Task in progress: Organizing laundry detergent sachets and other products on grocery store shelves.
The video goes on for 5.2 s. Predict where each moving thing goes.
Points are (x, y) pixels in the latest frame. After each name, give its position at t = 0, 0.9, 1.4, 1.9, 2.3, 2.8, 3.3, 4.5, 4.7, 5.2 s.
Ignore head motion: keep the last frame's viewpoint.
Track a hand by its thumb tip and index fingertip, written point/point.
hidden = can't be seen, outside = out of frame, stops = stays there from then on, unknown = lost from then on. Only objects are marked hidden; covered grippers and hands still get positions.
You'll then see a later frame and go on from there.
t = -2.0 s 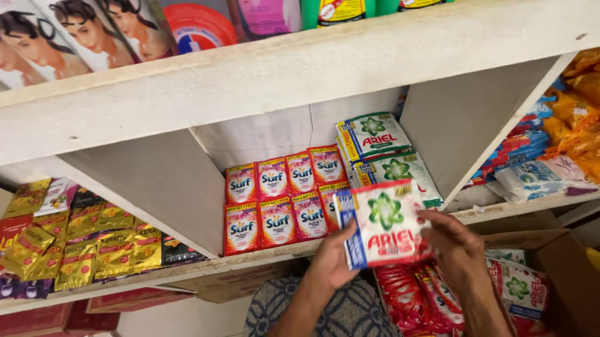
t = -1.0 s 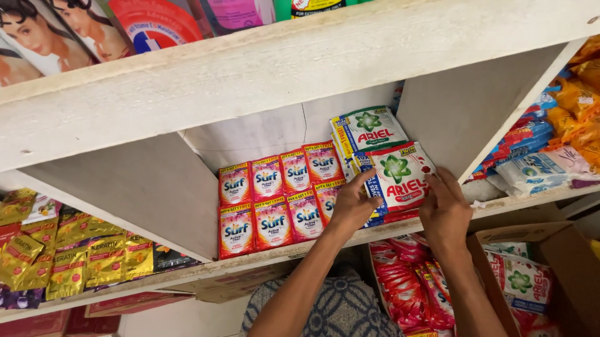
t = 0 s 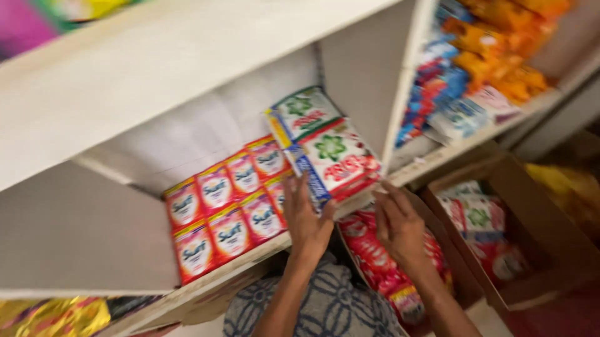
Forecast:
red and white Ariel sachet: (482, 219) (482, 219) (482, 219) (482, 219) (482, 219) (484, 209) (505, 228) (443, 262) (443, 264) (444, 258)
left hand: (336, 201)/(304, 175) (436, 259)/(425, 246) (430, 238)/(437, 233) (432, 237)/(440, 233) (430, 235)/(439, 231) (431, 236)/(440, 231) (426, 243)/(433, 237) (426, 244)/(430, 247) (423, 245)/(427, 250) (417, 241)/(424, 253)
right hand: (378, 206)/(376, 191) (483, 243)/(482, 237) (463, 235)/(460, 235) (471, 227)/(459, 234) (477, 222)/(463, 223) (484, 225)/(476, 221) (511, 232)/(511, 224) (464, 251)/(459, 246) (460, 258)/(458, 260) (476, 242)/(469, 244)

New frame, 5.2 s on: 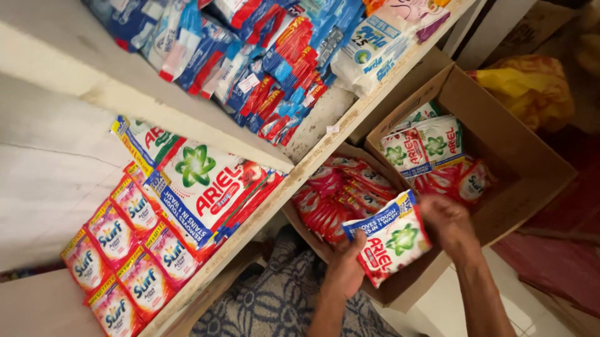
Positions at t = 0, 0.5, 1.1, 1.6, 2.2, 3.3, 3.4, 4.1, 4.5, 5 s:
red and white Ariel sachet: (389, 239) (383, 224) (376, 212) (378, 209) (366, 223) (271, 306) (261, 315) outside outside outside
red and white Ariel sachet: (404, 154) (404, 154) (404, 154) (402, 147) (431, 163) (341, 334) outside outside outside outside
left hand: (353, 230)/(370, 234) (344, 224)/(357, 205) (339, 216)/(354, 199) (342, 214)/(355, 197) (339, 221)/(354, 210) outside/(280, 309) outside/(266, 322) outside outside outside
right hand: (424, 203)/(418, 206) (422, 174)/(422, 165) (416, 166)/(430, 155) (413, 157)/(421, 156) (437, 172)/(441, 158) outside outside outside outside outside

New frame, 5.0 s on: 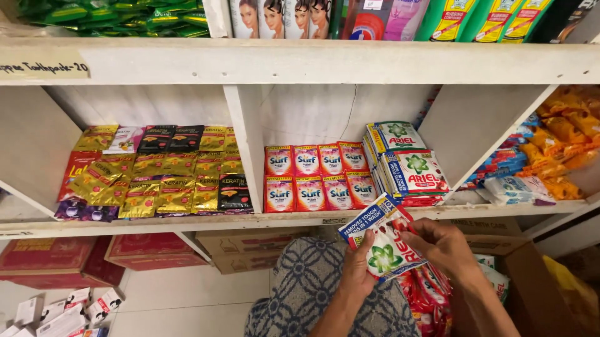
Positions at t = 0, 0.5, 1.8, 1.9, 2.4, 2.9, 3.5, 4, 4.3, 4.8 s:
red and white Ariel sachet: (371, 225) (366, 227) (358, 226) (357, 227) (368, 220) (375, 220) (373, 224) (375, 226) (380, 218) (383, 217)
red and white Ariel sachet: (392, 251) (399, 247) (389, 249) (389, 250) (410, 200) (417, 151) (395, 134) (391, 134) (392, 129) (396, 132)
left hand: (370, 233)/(375, 226) (351, 242)/(367, 226) (362, 235)/(364, 229) (358, 232)/(364, 228) (349, 210)/(367, 205) (345, 209)/(371, 204) (341, 217)/(365, 212) (343, 217)/(367, 213) (349, 209)/(374, 205) (354, 207)/(380, 203)
right hand: (404, 238)/(403, 234) (414, 235)/(412, 231) (403, 252)/(396, 237) (404, 252)/(395, 239) (428, 202)/(422, 195) (429, 156)/(430, 150) (399, 138)/(397, 137) (406, 139)/(406, 139) (418, 140)/(420, 130) (415, 222)/(410, 215)

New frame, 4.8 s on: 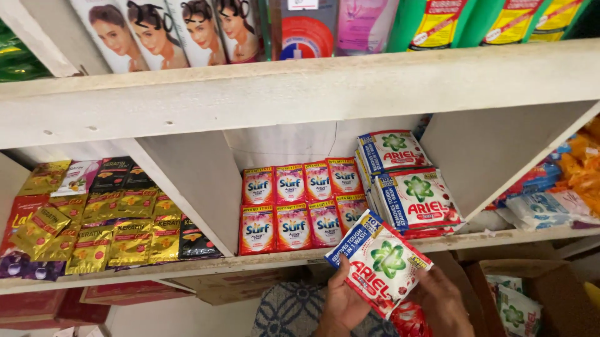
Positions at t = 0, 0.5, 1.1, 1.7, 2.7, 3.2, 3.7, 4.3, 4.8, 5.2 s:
red and white Ariel sachet: (380, 264) (397, 264) (400, 262) (420, 204) (421, 198) (420, 201) (417, 198) (418, 197) (435, 205) (448, 208)
left hand: (341, 256)/(374, 247) (343, 253)/(368, 250) (373, 271)/(372, 254) (396, 219)/(394, 201) (414, 234)/(396, 195) (408, 234)/(394, 201) (406, 228)/(393, 199) (404, 231)/(390, 200) (425, 262)/(411, 221) (475, 320)/(459, 275)
right hand: (420, 269)/(414, 257) (426, 275)/(425, 265) (435, 284)/(431, 264) (462, 223)/(463, 211) (454, 232)/(456, 218) (446, 234)/(451, 213) (448, 222)/(451, 212) (452, 231)/(456, 217) (458, 292)/(461, 282) outside/(491, 336)

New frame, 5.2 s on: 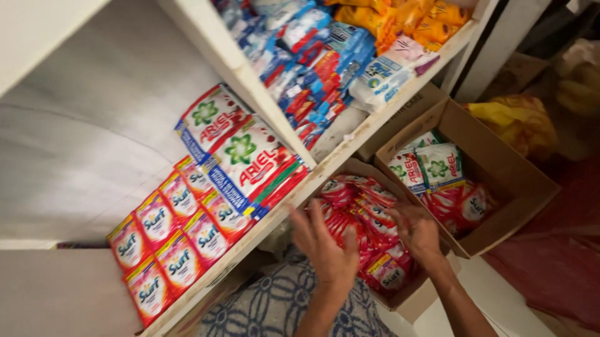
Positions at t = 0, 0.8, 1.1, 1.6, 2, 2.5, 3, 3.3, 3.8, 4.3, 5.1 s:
green and white Ariel sachet: (441, 167) (441, 167) (441, 167) (441, 167) (441, 167) (441, 167) (436, 143) (437, 145) (434, 159) (431, 168) (391, 217)
left hand: (351, 226)/(311, 202) (272, 188)/(267, 173) (364, 208)/(347, 184) (363, 206)/(376, 196) (367, 205)/(381, 196) (371, 203)/(385, 193) (372, 203)/(387, 191) (372, 204)/(386, 191) (372, 205)/(384, 195) (373, 204)/(383, 196) (367, 209)/(381, 203)
right hand: (393, 212)/(396, 208) (439, 209)/(440, 205) (435, 204)/(434, 199) (427, 183)/(425, 185) (429, 178)/(424, 180) (436, 167)/(432, 168) (441, 160)/(436, 162) (446, 162)/(446, 158) (445, 169)/(440, 169) (448, 170)/(443, 168) (413, 238)/(415, 224)

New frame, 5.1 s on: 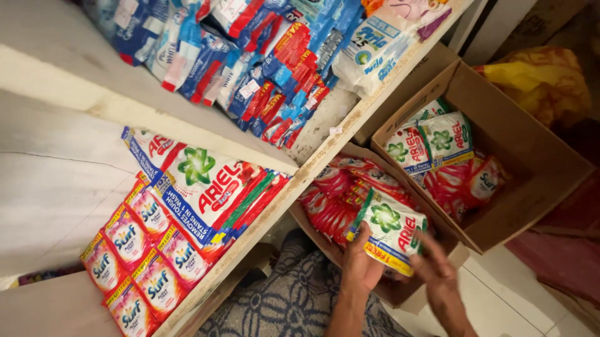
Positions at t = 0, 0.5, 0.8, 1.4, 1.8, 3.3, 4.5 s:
green and white Ariel sachet: (389, 231) (382, 220) (382, 214) (391, 212) (385, 215) outside outside
green and white Ariel sachet: (447, 139) (447, 139) (447, 139) (448, 128) (446, 142) outside outside
left hand: (362, 223)/(378, 211) (345, 215)/(369, 201) (346, 209)/(368, 195) (355, 205)/(372, 191) (358, 209)/(369, 195) outside outside
right hand: (415, 254)/(417, 237) (456, 165)/(456, 161) (449, 149)/(447, 151) (451, 143)/(443, 146) (456, 156)/(458, 144) outside outside

